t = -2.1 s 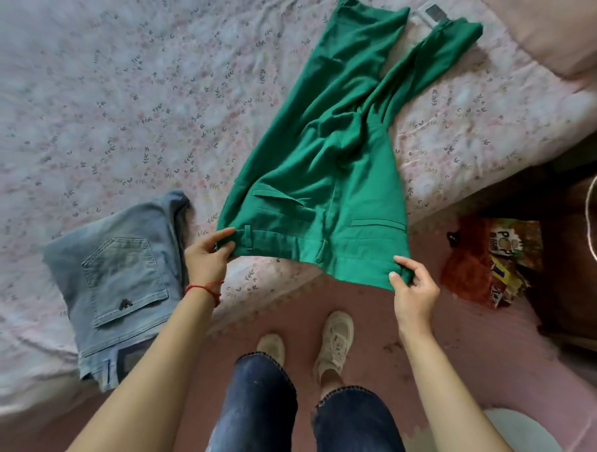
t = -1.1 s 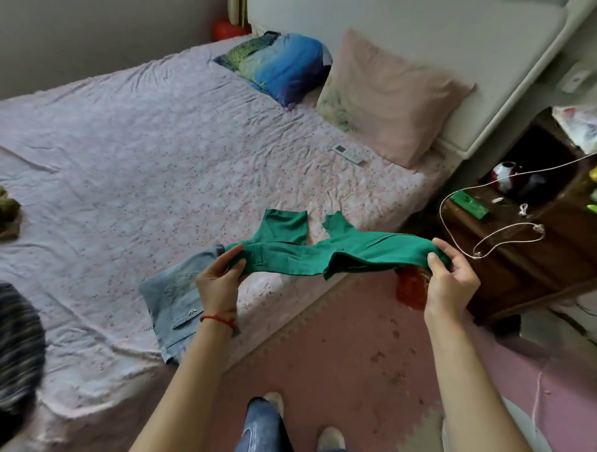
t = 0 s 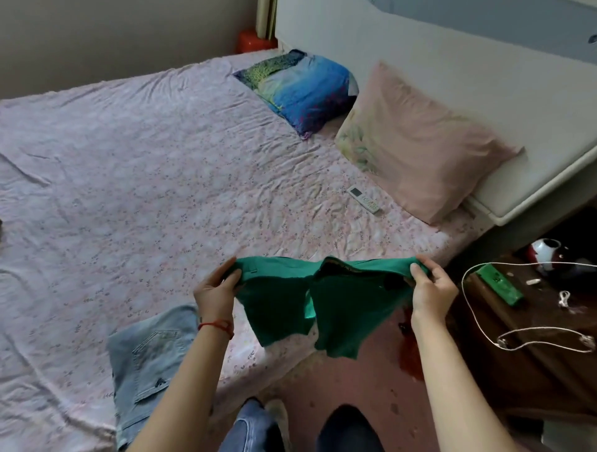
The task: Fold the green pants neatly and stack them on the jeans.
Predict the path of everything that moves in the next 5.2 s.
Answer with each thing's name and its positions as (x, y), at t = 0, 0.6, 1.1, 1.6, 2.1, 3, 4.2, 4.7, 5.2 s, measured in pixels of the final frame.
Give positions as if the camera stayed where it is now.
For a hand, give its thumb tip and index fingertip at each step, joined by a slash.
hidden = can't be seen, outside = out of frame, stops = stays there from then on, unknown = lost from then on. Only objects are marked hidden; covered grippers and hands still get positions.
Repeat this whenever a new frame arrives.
green pants: (326, 294) (316, 253) (306, 259) (304, 259) (303, 260) (306, 257) (314, 221) (349, 160) (374, 103)
left hand: (240, 270)/(232, 256) (263, 226)/(256, 222) (264, 213)/(260, 210) (259, 210)/(259, 201) (259, 210)/(258, 207) (263, 200)/(260, 199) (284, 168)/(281, 162) (318, 108)/(316, 95) (364, 39)/(359, 21)
right hand: (411, 263)/(418, 250) (361, 212)/(362, 208) (338, 208)/(341, 205) (334, 206)/(334, 199) (333, 206)/(334, 203) (337, 198)/(339, 196) (339, 171)/(341, 165) (366, 108)/(372, 99) (373, 41)/(380, 20)

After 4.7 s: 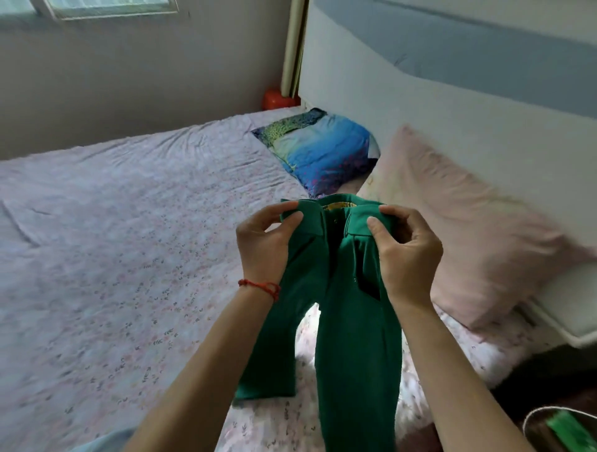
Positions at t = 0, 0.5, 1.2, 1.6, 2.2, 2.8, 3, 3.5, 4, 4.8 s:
green pants: (340, 298) (379, 261) (404, 298) (406, 260) hidden hidden hidden outside (186, 423) (233, 391)
left hand: (299, 214)/(295, 199) (349, 147)/(341, 117) (364, 52)/(342, 3) outside unknown
right hand: (371, 218)/(380, 209) (366, 149)/(379, 117) (432, 96)/(456, 41) (413, 94)/(387, 89) (294, 198)/(386, 74) unknown

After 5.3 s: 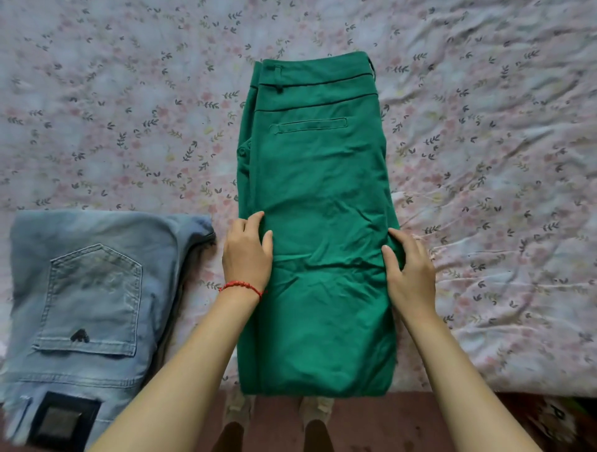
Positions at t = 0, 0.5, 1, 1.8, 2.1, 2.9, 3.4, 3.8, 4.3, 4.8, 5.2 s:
green pants: (315, 233) (313, 232) (315, 233) (315, 227) (315, 226) (314, 235) (313, 251) (312, 264) (308, 317) (304, 335) (307, 259)
left hand: (267, 229)/(258, 212) (239, 236)/(238, 221) (269, 136)/(265, 119) (255, 131)/(244, 109) (267, 247)/(262, 224) (267, 347)/(264, 325) (245, 362)/(242, 341) (265, 383)/(270, 371) (245, 444)/(257, 446) outside (242, 372)/(244, 361)
right hand: (385, 246)/(388, 229) (382, 254)/(385, 237) (381, 244)/(390, 227) (379, 250)/(392, 232) (368, 274)/(385, 251) (363, 343)/(375, 316) (367, 368)/(379, 346) (340, 387)/(341, 386) outside outside (356, 369)/(360, 356)

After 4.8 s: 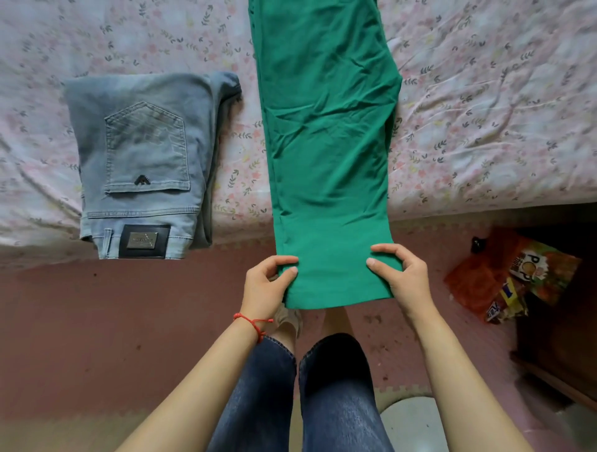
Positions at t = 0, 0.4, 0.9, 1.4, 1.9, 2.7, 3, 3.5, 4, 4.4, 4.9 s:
green pants: (328, 144) (327, 73) (324, 72) (325, 88) (327, 99) (324, 91) (325, 94) (324, 82) (325, 119) (327, 112) (335, 129)
left hand: (294, 269)/(298, 260) (284, 168)/(285, 155) (276, 140)/(271, 129) (286, 177)/(283, 155) (280, 171)/(274, 154) (280, 117)/(278, 107) (270, 46)/(264, 30) outside (275, 61)/(266, 40) (277, 24)/(276, 8) (283, 107)/(278, 64)
right hand: (366, 262)/(371, 252) (372, 154)/(375, 146) (384, 129)/(391, 116) (369, 168)/(373, 148) (379, 157)/(388, 139) (361, 107)/(361, 100) (366, 22)/(370, 6) outside (361, 48)/(367, 17) (367, 23)/(370, 0) (393, 104)/(405, 76)

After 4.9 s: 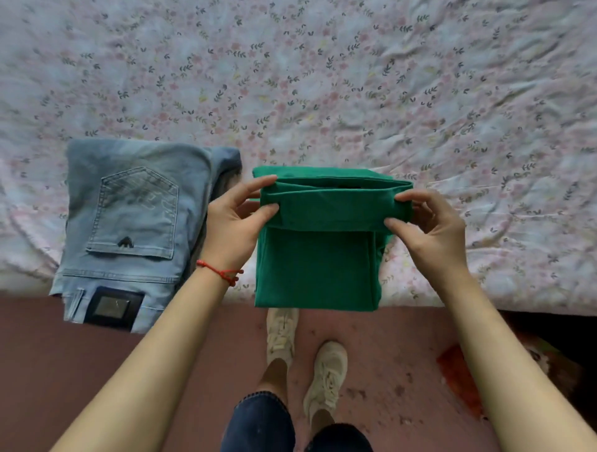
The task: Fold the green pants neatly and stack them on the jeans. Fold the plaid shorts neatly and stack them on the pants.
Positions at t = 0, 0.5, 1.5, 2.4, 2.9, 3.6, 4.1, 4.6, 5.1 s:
green pants: (322, 238) (323, 249) (322, 253) (148, 236) (150, 216) (144, 224) (159, 203) stops
left hand: (273, 206)/(271, 171) (266, 251)/(258, 224) (280, 254)/(270, 218) (72, 221)/(55, 183) (93, 240)/(82, 203) (79, 262)/(72, 230) outside unknown
right hand: (385, 220)/(397, 198) (386, 251)/(397, 240) (351, 250)/(374, 219) (166, 229)/(203, 198) (161, 246)/(190, 213) (156, 257)/(183, 226) (60, 252)/(105, 204) unknown

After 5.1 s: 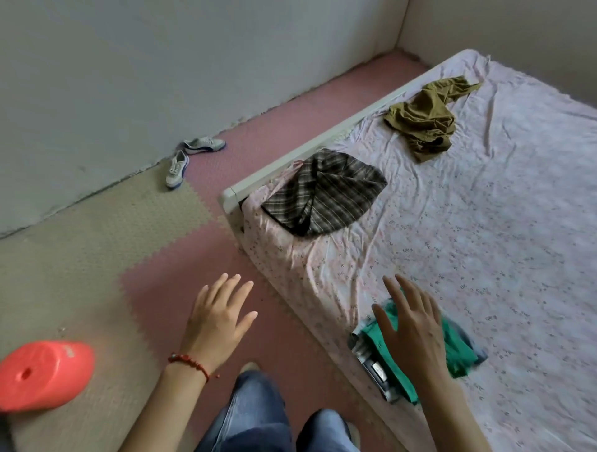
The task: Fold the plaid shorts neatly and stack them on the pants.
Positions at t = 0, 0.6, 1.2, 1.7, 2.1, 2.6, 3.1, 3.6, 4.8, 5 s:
dark plaid shorts: (325, 192) (325, 192) (325, 192) (325, 192) (324, 190) (329, 191) (334, 200) (335, 217) (325, 235) (325, 237)
left hand: (254, 298)/(246, 292) (205, 211)/(204, 206) (260, 169)/(260, 162) (269, 197)/(271, 194) (269, 200)/(274, 193) (272, 200)/(276, 193) (278, 201)/(282, 195) (273, 214)/(276, 209) (318, 177)/(323, 171) (324, 178)/(330, 173)
right hand: (376, 303)/(386, 280) (294, 210)/(306, 201) (313, 166)/(321, 159) (320, 170)/(326, 169) (322, 171)/(322, 180) (329, 205)/(330, 198) (350, 248)/(353, 243) (350, 276)/(356, 273) (371, 226)/(376, 225) (378, 231)/(380, 227)

